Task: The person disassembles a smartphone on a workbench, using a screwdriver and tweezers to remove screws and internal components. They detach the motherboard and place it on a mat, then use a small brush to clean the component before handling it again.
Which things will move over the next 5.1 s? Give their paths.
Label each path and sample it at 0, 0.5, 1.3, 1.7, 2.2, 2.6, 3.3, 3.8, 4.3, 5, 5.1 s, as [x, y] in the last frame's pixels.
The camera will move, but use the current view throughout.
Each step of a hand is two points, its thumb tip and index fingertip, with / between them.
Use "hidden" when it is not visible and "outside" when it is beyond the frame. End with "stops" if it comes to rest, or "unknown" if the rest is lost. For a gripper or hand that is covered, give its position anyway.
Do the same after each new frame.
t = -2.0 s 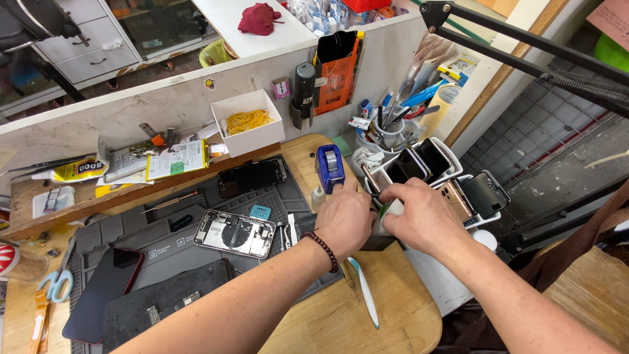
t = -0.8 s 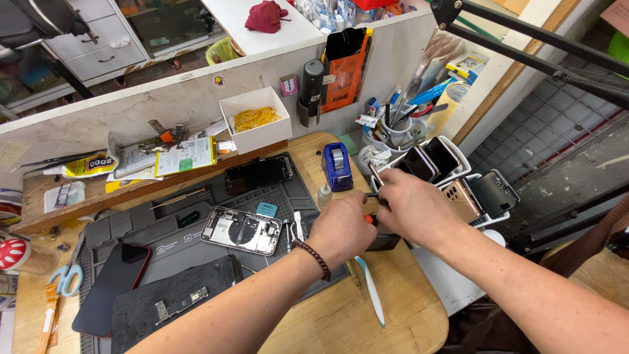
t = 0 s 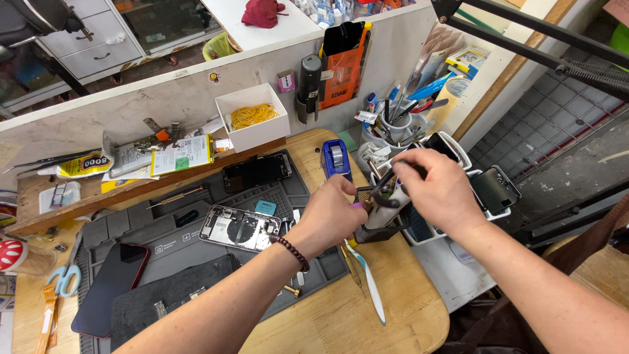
black-handled cutting pliers: [389, 185] [429, 146] [226, 228] [271, 259] [282, 274] [284, 254] [253, 216] [255, 211] [227, 202] [228, 221] [229, 220]
phone motherboard: [180, 302] [180, 302] [180, 302] [180, 302] [205, 292] [199, 260] [184, 248] [193, 247] [147, 279] [150, 269] [151, 273]
left hand: [361, 212]/[352, 196] [382, 195]/[369, 186] [203, 206]/[210, 220] [182, 258]/[176, 226] [224, 292]/[219, 282] [221, 260]/[220, 258] [216, 249]/[217, 244] [228, 245]/[225, 244] [191, 231]/[210, 236] [198, 234]/[219, 218] [199, 235]/[219, 220]
right hand: [399, 167]/[399, 160] [458, 124]/[446, 123] [230, 250]/[225, 202] [260, 248]/[263, 245] [278, 259]/[273, 258] [277, 235]/[276, 232] [234, 223]/[237, 206] [236, 227]/[240, 206] [212, 219]/[209, 198] [235, 236]/[225, 210] [238, 232]/[229, 207]

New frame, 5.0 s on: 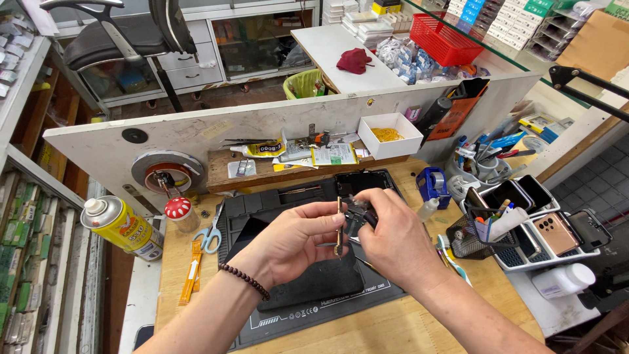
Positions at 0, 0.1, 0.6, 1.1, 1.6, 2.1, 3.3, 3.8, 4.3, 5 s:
black-handled cutting pliers: [361, 211] [361, 211] [361, 213] [362, 214] [369, 211] [366, 218] [348, 238] [345, 241] [347, 239] [357, 234]
phone motherboard: [340, 226] [342, 229] [347, 230] [348, 230] [353, 221] [351, 225] [326, 215] [329, 222] [331, 223] [346, 226]
left hand: [339, 217]/[349, 209] [340, 218]/[350, 210] [345, 219]/[355, 213] [347, 220]/[355, 217] [352, 225]/[350, 210] [351, 254]/[351, 221] [318, 181]/[327, 180] [326, 197]/[332, 210] [326, 207]/[330, 226] [347, 231]/[349, 219]
right hand: [366, 224]/[359, 202] [368, 222]/[363, 201] [366, 224]/[362, 202] [365, 224]/[361, 206] [376, 223]/[378, 213] [370, 231]/[380, 227] [367, 249]/[361, 238] [361, 255]/[357, 249] [357, 254]/[349, 253] [362, 252]/[354, 255]

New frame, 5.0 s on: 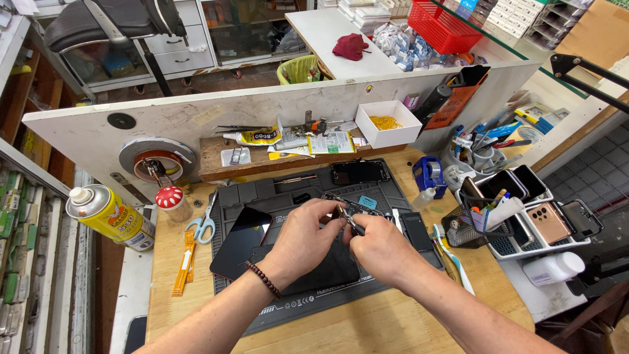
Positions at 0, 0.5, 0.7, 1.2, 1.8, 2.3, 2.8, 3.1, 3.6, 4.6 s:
black-handled cutting pliers: [353, 223] [363, 220] [365, 217] [359, 213] [361, 213] [361, 212] [361, 212] [361, 212] [359, 209] [345, 223]
phone motherboard: [343, 215] [345, 224] [345, 231] [349, 227] [353, 228] [352, 229] [351, 228] [350, 228] [348, 227] [334, 222]
left hand: [343, 221]/[345, 208] [346, 230]/[346, 217] [345, 224]/[349, 213] [353, 221]/[354, 209] [356, 221]/[361, 209] [353, 223]/[362, 209] [353, 222]/[360, 207] [353, 222]/[360, 207] [351, 220]/[360, 206] [343, 239]/[339, 206]
right hand: [358, 241]/[350, 245] [368, 232]/[362, 230] [367, 226]/[360, 215] [359, 222]/[361, 204] [361, 220]/[364, 204] [364, 223]/[365, 205] [364, 220]/[364, 202] [365, 219]/[365, 203] [365, 217]/[365, 201] [343, 239]/[346, 246]

